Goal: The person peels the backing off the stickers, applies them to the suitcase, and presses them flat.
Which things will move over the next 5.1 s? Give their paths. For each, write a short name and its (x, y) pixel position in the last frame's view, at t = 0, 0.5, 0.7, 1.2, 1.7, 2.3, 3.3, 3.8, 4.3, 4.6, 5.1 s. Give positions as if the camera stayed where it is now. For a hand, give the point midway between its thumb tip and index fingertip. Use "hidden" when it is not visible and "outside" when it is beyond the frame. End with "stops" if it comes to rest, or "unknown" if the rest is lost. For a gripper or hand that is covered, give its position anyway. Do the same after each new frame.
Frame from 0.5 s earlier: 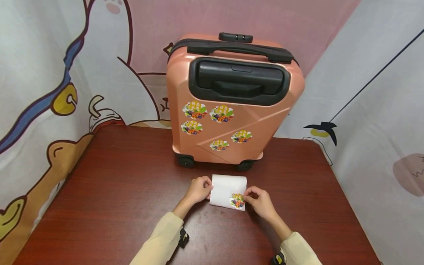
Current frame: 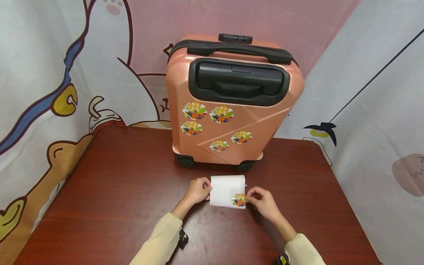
colorful fruit sticker: (240, 199) (242, 195) (242, 193) (238, 188) (230, 190) (229, 185) (236, 163) (238, 157) (239, 155) (240, 153) (239, 151)
left hand: (216, 188) (216, 189) (215, 189) (222, 184) (228, 186) (227, 182) (235, 163) (236, 158) (238, 155) stops
right hand: (252, 199) (255, 195) (255, 193) (251, 186) (242, 187) (242, 186) (247, 167) (249, 159) (249, 157) (249, 155) (248, 153)

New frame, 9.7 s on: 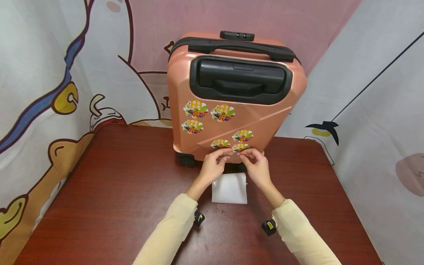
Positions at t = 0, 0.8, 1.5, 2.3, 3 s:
right hand: (245, 155) (245, 155) (248, 155) (252, 155) (257, 151)

